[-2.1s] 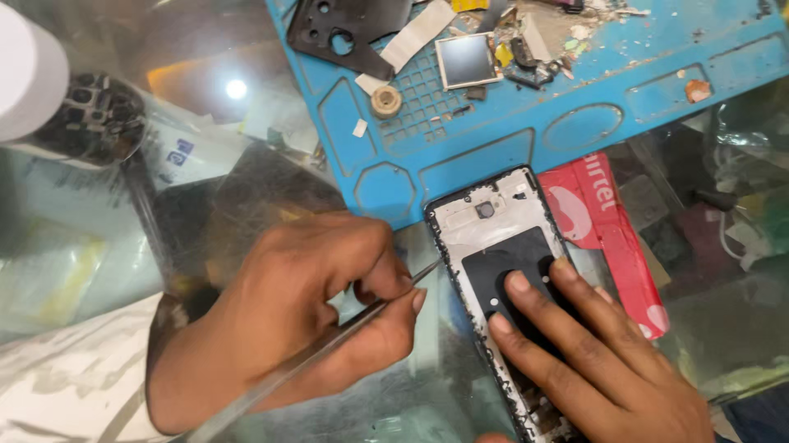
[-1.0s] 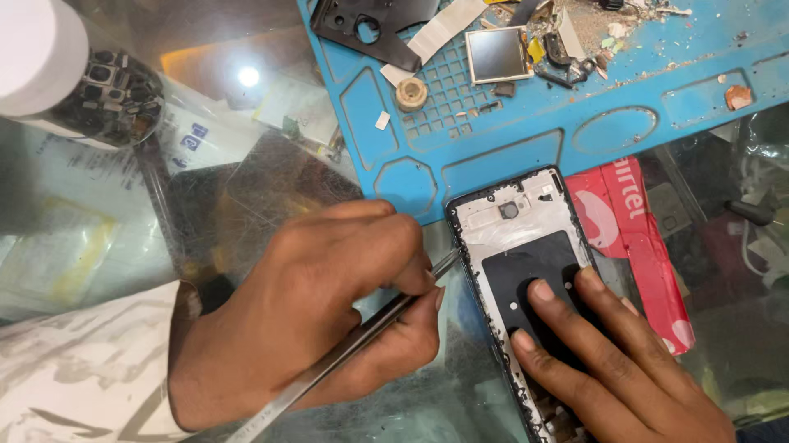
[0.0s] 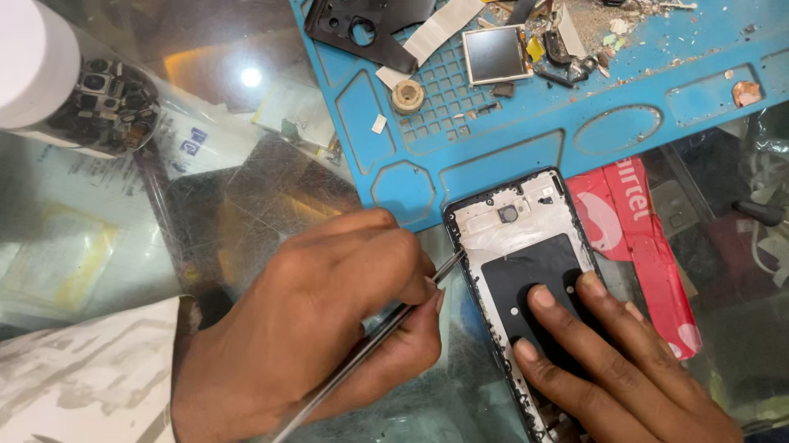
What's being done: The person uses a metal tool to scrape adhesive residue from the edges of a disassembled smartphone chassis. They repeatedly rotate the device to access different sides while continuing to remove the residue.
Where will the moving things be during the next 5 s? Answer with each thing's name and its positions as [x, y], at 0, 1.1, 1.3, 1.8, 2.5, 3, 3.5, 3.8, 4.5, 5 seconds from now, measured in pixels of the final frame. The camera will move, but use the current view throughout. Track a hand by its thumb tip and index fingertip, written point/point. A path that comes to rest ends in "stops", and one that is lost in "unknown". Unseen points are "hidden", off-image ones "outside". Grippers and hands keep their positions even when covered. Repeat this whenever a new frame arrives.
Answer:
disassembled smartphone chassis: [547, 315] [554, 312] [568, 326] [554, 346] [624, 372] [572, 347] [579, 351] [570, 349] [577, 363] [602, 382]
metal tweezers: [364, 352] [401, 367] [432, 269] [414, 339] [399, 334] [420, 332] [423, 342] [438, 367] [437, 384] [486, 370]
left hand: [433, 320]/[400, 304] [447, 319]/[429, 307] [458, 324]/[485, 258] [477, 339]/[491, 279] [481, 340]/[505, 269] [503, 372]/[489, 281] [515, 376]/[487, 311] [504, 390]/[493, 312] [493, 392]/[511, 363] [496, 426]/[527, 380]
right hand: [541, 410]/[524, 342] [526, 427]/[543, 346] [587, 428]/[573, 357] [597, 433]/[561, 344] [691, 389]/[687, 337] [617, 364]/[660, 295] [629, 363]/[693, 308] [649, 366]/[721, 316] [634, 355]/[694, 320] [641, 371]/[700, 354]

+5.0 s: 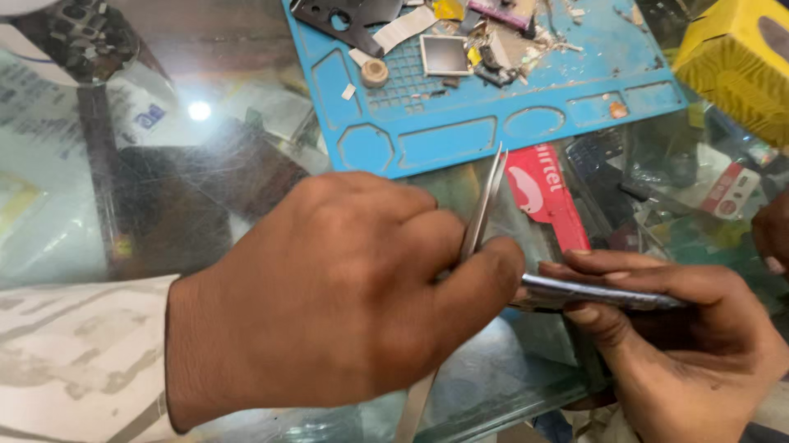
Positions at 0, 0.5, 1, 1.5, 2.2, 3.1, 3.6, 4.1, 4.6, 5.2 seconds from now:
disassembled smartphone chassis: [555, 293] [558, 301] [533, 279] [542, 281] [560, 272] [554, 262] [549, 258] [553, 266] [553, 268] [552, 310]
metal tweezers: [466, 256] [487, 273] [408, 237] [415, 252] [439, 238] [429, 268] [419, 247] [433, 247] [433, 249] [440, 279]
left hand: [475, 310]/[503, 255] [460, 290]/[482, 240] [469, 295]/[474, 178] [478, 291]/[454, 212] [472, 324]/[493, 170] [443, 338]/[476, 151] [455, 310]/[467, 151] [465, 314]/[470, 167] [464, 313]/[462, 168] [435, 309]/[498, 221]
right hand: [579, 304]/[622, 285] [578, 303]/[604, 291] [585, 295]/[609, 251] [563, 301]/[605, 259] [619, 293]/[646, 240] [653, 295]/[679, 231] [644, 299]/[631, 226] [648, 307]/[622, 250] [653, 315]/[626, 257] [543, 394]/[595, 320]

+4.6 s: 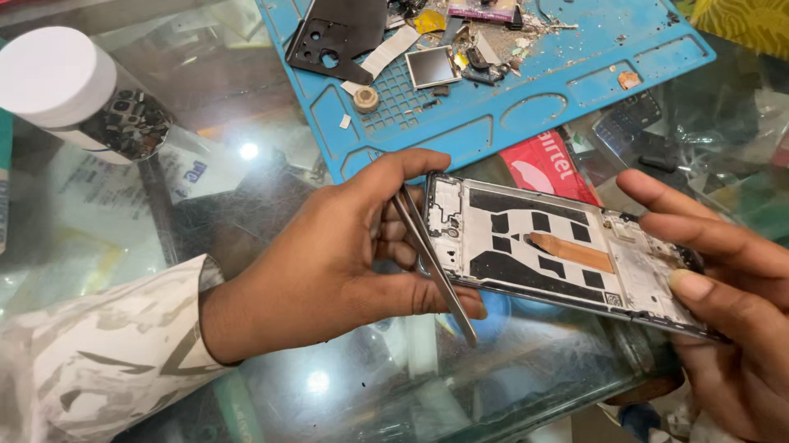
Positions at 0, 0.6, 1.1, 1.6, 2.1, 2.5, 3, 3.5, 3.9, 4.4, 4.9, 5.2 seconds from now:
disassembled smartphone chassis: [557, 252] [560, 294] [554, 282] [530, 268] [535, 288] [540, 292] [541, 296] [537, 300] [537, 298] [544, 299] [533, 294] [525, 292]
metal tweezers: [425, 249] [432, 275] [249, 323] [344, 349] [334, 346] [340, 338] [358, 346] [357, 354] [360, 350] [360, 347] [363, 336] [366, 335]
left hand: [455, 303]/[448, 171] [437, 303]/[471, 216] [386, 295]/[392, 273] [403, 336]/[382, 321] [380, 336]/[389, 302] [386, 333]/[371, 314] [390, 342]/[373, 321] [406, 346]/[377, 318] [408, 342]/[374, 313] [407, 342]/[375, 315] [403, 339]/[374, 321] [378, 327]/[373, 314]
right hand: [686, 289]/[647, 231] [574, 380]/[623, 300] [532, 363]/[549, 273] [495, 323]/[498, 258] [485, 339]/[502, 275] [481, 335]/[510, 272] [484, 346]/[493, 278] [481, 341]/[491, 278] [485, 340]/[490, 281] [490, 345]/[503, 282] [477, 345]/[491, 290] [464, 346]/[470, 290]

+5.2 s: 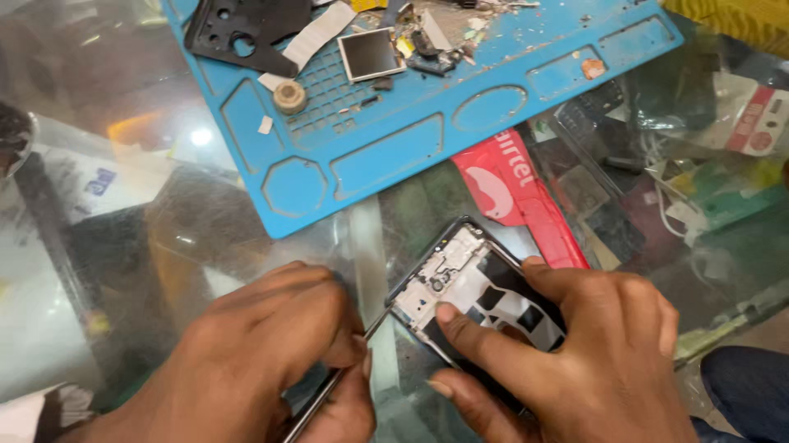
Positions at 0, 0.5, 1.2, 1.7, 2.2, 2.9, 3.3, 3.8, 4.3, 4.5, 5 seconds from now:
disassembled smartphone chassis: [503, 322] [506, 317] [544, 343] [494, 348] [480, 354] [495, 341] [488, 313] [463, 302] [478, 300] [474, 303] [475, 306]
metal tweezers: [323, 394] [304, 390] [325, 391] [285, 346] [300, 319] [368, 356] [350, 342] [345, 262] [364, 269] stops
left hand: [338, 377]/[329, 370] [336, 364]/[315, 358] [395, 350]/[385, 255] [358, 295]/[346, 235] [359, 287]/[359, 231] [425, 406]/[436, 261] [408, 341]/[407, 252] [359, 295]/[379, 268] [378, 315]/[380, 275] [381, 319]/[384, 275] [384, 318]/[385, 276]
right hand: [438, 386]/[442, 323] outside/[481, 286] outside/[613, 326] [579, 331]/[560, 281] [548, 426]/[520, 304] outside/[505, 362] outside/[535, 386] [598, 398]/[556, 375] [579, 400]/[528, 368] [575, 401]/[526, 371] [548, 402]/[496, 296]

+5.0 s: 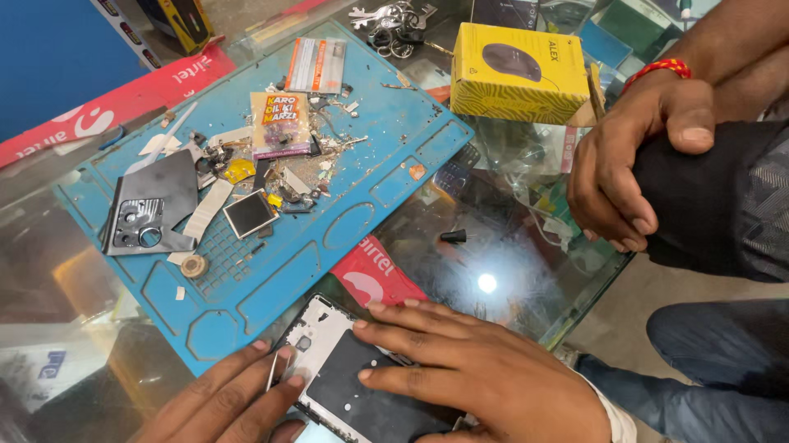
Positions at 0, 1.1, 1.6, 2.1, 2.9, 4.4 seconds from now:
disassembled smartphone chassis: [365, 384] [375, 392] [373, 387] [364, 390] [363, 387] [359, 428]
metal tweezers: [271, 373] outside outside outside outside outside
left hand: [302, 412]/[290, 377] [266, 386]/[253, 342] [287, 408]/[269, 351] [278, 411]/[264, 354] [273, 405]/[259, 351] [295, 440]/[284, 383]
right hand: outside/[367, 377] outside/[453, 363] [447, 394]/[427, 344] [412, 383]/[391, 338] [422, 384]/[412, 342] outside/[421, 422]

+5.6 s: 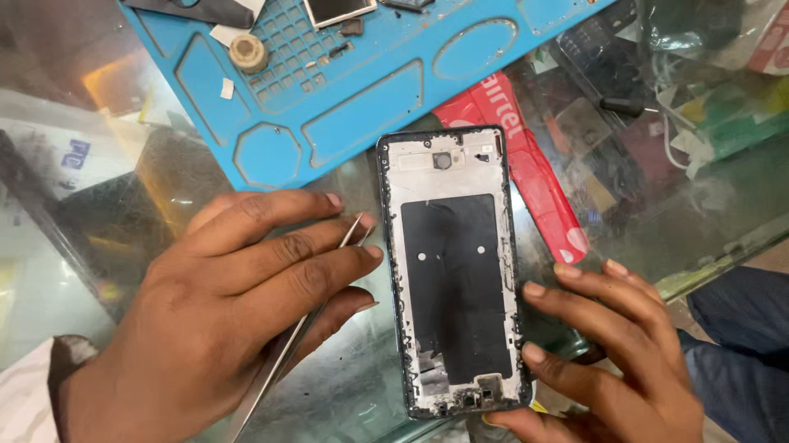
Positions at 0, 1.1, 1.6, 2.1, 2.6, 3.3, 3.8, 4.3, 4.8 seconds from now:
disassembled smartphone chassis: [452, 273] [498, 243] [485, 211] [474, 240] [459, 245] [468, 249] stops
metal tweezers: [291, 338] [306, 344] [277, 323] [280, 326] [313, 394] [310, 381] [334, 379] [316, 374] [323, 374]
left hand: [360, 310]/[368, 254] [369, 339]/[378, 235] [334, 267]/[341, 208] [339, 283]/[340, 207] [352, 370]/[349, 339] [367, 358]/[346, 333] [374, 361]/[352, 345] [371, 350]/[356, 331] [370, 352]/[352, 333]
right hand: [491, 411]/[536, 354] [566, 306]/[577, 263] [543, 350]/[553, 325] [519, 379]/[542, 291] [486, 340]/[468, 271] [467, 354]/[458, 271] stops

